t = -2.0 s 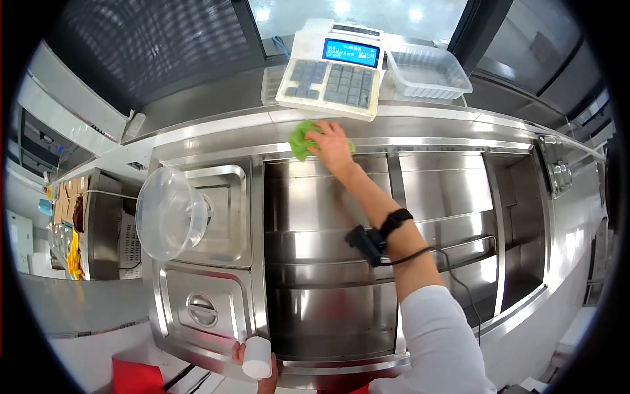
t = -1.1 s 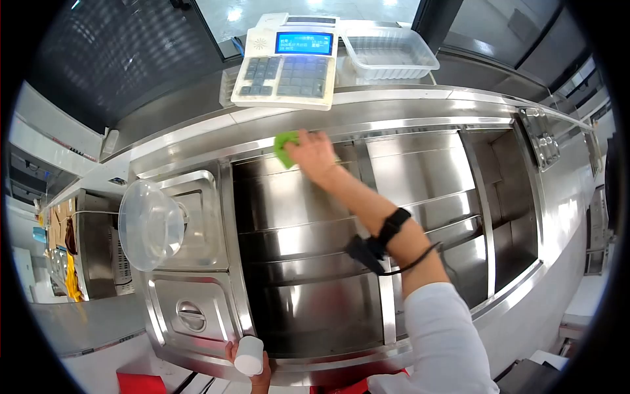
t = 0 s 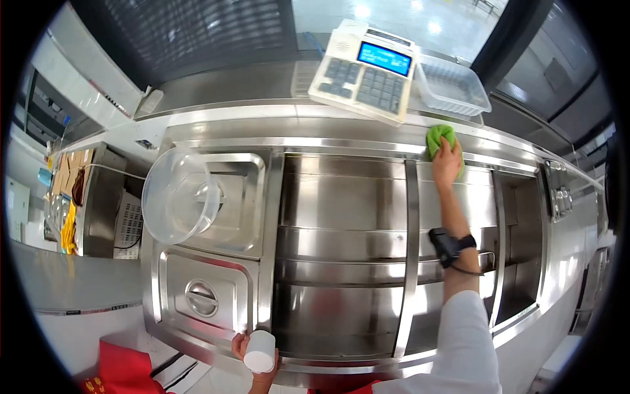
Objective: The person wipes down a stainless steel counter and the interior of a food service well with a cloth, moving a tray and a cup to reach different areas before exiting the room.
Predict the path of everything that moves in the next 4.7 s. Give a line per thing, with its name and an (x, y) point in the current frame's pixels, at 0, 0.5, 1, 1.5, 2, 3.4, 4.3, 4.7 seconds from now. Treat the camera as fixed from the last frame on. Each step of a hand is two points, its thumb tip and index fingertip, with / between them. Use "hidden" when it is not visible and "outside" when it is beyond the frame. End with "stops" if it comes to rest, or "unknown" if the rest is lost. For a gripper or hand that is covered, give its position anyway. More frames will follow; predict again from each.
green cleaning cloth: (440, 140) (283, 161) (272, 348) (445, 359) (484, 322) (518, 263) (511, 259) (540, 308)
white cup: (260, 352) (259, 352) (234, 350) (186, 334) (194, 339) (194, 339) (194, 339) hidden
left hand: (276, 349)/(254, 338) (273, 347)/(252, 336) (251, 350)/(235, 339) (200, 340)/(181, 333) (249, 363)/(218, 361) (366, 366)/(352, 357) (426, 349)/(415, 345) (430, 357)/(418, 356)
right hand: (436, 145)/(439, 136) (285, 169)/(278, 160) (283, 352)/(273, 349) (447, 369)/(449, 362) (487, 324)/(491, 310) (525, 254)/(517, 250) (501, 263)/(500, 263) (543, 307)/(538, 300)

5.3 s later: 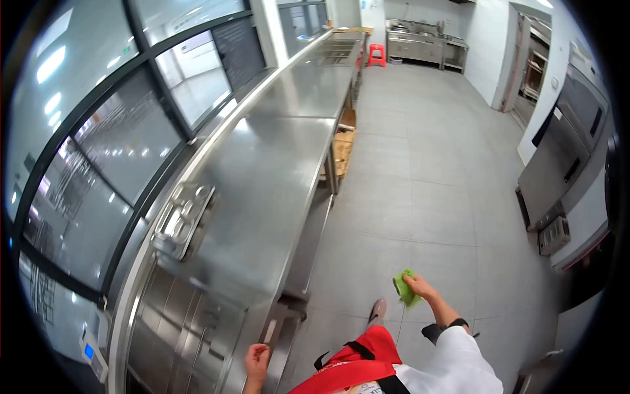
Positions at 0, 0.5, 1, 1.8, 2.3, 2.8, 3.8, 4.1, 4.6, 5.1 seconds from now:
green cleaning cloth: (406, 287) (460, 211) (453, 140) (373, 67) (346, 57) (350, 48) (351, 55) (347, 55) (353, 44) (352, 46)
left hand: (265, 350)/(264, 348) (334, 273)/(330, 277) (358, 160)/(355, 164) (350, 69)/(353, 72) (337, 60)/(336, 59) (337, 61)/(332, 62) (337, 61)/(333, 61) (337, 61)/(332, 61) (348, 55)/(343, 55) (350, 56)/(345, 56)
right hand: (405, 274)/(401, 280) (465, 199)/(460, 202) (457, 140)/(457, 140) (375, 66)/(373, 65) (346, 60)/(345, 59) (351, 50)/(350, 49) (355, 58)/(350, 55) (352, 56)/(348, 55) (354, 48)/(353, 45) (356, 47)/(353, 46)

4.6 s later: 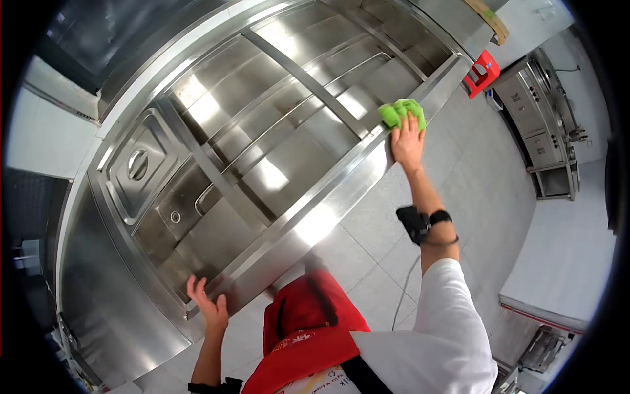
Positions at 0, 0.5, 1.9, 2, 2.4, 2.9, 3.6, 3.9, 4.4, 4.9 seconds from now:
green cleaning cloth: (403, 113) (385, 131) (463, 56) (451, 63) (451, 61) (426, 89) (445, 29) (414, 2) outside outside
left hand: (216, 294)/(199, 279) (235, 281)/(218, 265) (381, 135)/(365, 122) (382, 134)/(365, 121) (383, 133)/(364, 124) (387, 131)/(366, 123) (391, 72)/(374, 69) (405, 43)/(389, 41) (410, 42)/(394, 43) (412, 42)/(397, 40)
right hand: (391, 135)/(396, 119) (388, 157)/(384, 139) (458, 67)/(457, 59) (448, 77)/(447, 68) (452, 75)/(450, 66) (433, 108)/(430, 98) (448, 39)/(442, 29) (415, 9)/(409, 1) outside outside

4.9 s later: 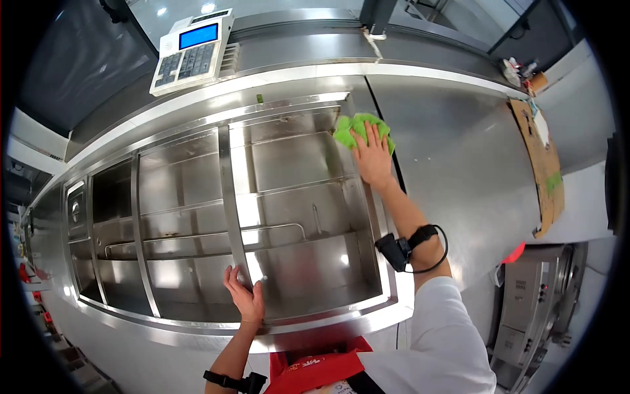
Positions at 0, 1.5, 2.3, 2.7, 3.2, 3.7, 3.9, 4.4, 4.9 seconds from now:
green cleaning cloth: (362, 132) (444, 290) (439, 244) (452, 258) (401, 282) (370, 201) (357, 151) (382, 277) (353, 150)
left hand: (259, 281)/(236, 267) (429, 282)/(427, 277) (413, 267)/(413, 263) (412, 254)/(410, 255) (316, 294)/(315, 286) (258, 318)/(244, 304) (250, 319)/(236, 307) (254, 323)/(238, 310) (256, 322)/(237, 307)
right hand: (355, 149)/(354, 130) (467, 272)/(465, 268) (475, 243)/(474, 239) (488, 221)/(487, 219) (406, 288)/(404, 268) (370, 198)/(365, 179) (357, 148)/(351, 131) (385, 280)/(380, 263) (354, 145)/(351, 127)

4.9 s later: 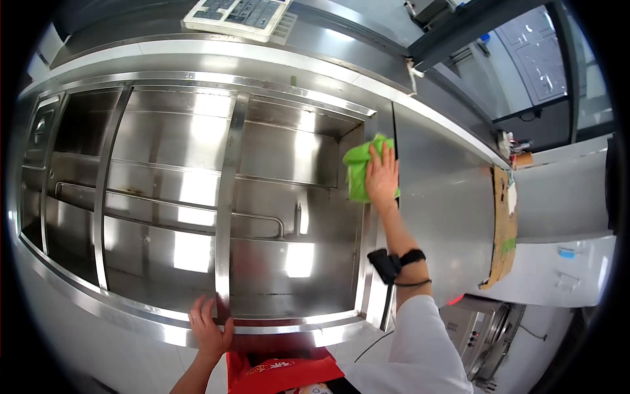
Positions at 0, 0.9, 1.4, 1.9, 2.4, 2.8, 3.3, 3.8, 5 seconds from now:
green cleaning cloth: (368, 167) (366, 296) (226, 378) (215, 328) (220, 146) (230, 91) (204, 225) (227, 104) (224, 247)
left hand: (228, 320)/(211, 301) (227, 329)/(209, 312) (166, 354)/(149, 342) (119, 312)/(104, 302) (104, 279)/(91, 270) stops
right hand: (371, 164)/(375, 146) (367, 298)/(378, 283) (239, 378)/(229, 374) (231, 337)/(212, 325) (226, 161)/(219, 137) (234, 108)/(234, 86) (213, 241)/(204, 213) (225, 121)/(229, 96) (213, 247)/(208, 227)

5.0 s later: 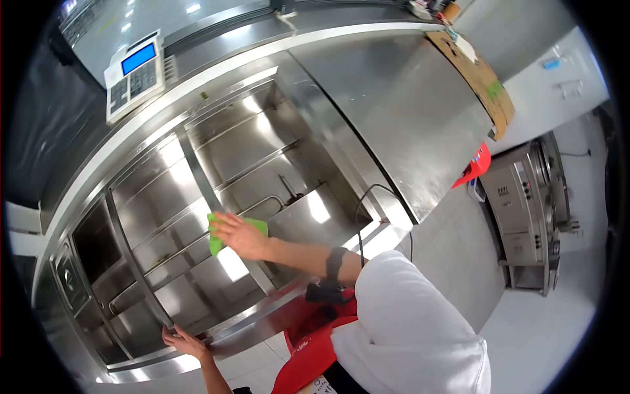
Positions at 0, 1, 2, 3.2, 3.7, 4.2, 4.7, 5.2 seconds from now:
green cleaning cloth: (233, 234) (307, 215) (180, 144) (149, 311) (168, 317) (114, 237) (71, 209) (54, 232)
left hand: (173, 325)/(165, 326) (179, 329)/(169, 330) (179, 322)/(167, 323) (127, 361)/(122, 359) (127, 361)/(122, 359) (129, 358)/(123, 356) stops
right hand: (226, 240)/(213, 228) (318, 204)/(287, 193) (179, 140)/(180, 133) (151, 312)/(146, 306) (170, 317)/(164, 313) (113, 234)/(109, 229) (68, 199)/(64, 193) (61, 238)/(52, 235)

